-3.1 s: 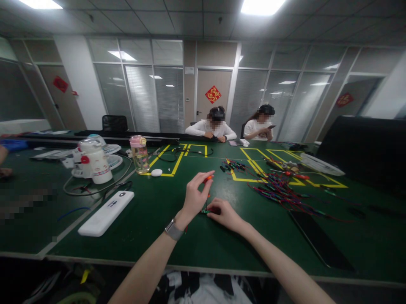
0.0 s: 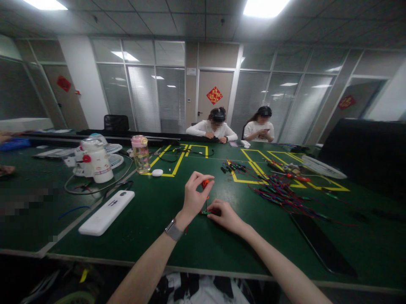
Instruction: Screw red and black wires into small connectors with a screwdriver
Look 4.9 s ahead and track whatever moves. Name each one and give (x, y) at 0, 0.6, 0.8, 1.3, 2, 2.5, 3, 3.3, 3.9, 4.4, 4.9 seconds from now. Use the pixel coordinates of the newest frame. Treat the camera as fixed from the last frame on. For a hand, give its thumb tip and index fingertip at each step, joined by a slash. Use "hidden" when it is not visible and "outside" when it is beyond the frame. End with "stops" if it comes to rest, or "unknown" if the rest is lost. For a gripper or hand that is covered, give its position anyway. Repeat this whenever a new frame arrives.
left hand: (212, 181)/(214, 179) (211, 181)/(213, 176) (208, 179)/(214, 170) (208, 180)/(213, 170) (208, 180)/(213, 170) (209, 180)/(214, 171) (207, 181)/(214, 172) (212, 182)/(214, 177) (212, 182)/(215, 177) (212, 182)/(215, 174) (211, 182)/(215, 173)

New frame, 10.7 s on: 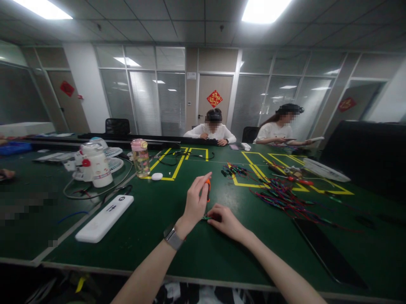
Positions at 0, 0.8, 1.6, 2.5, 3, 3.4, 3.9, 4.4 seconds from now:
left hand: (207, 184)/(213, 174) (209, 184)/(213, 178) (210, 184)/(217, 178) (211, 184)/(216, 178) (215, 186)/(216, 182) (219, 187)/(214, 188) (213, 181)/(217, 182) (215, 184)/(218, 178)
right hand: (211, 222)/(207, 220) (210, 222)/(208, 217) (210, 221)/(208, 218) (209, 222)/(207, 218) (209, 224)/(207, 219) (207, 215)/(205, 203) (203, 198)/(208, 197) (203, 198)/(203, 195)

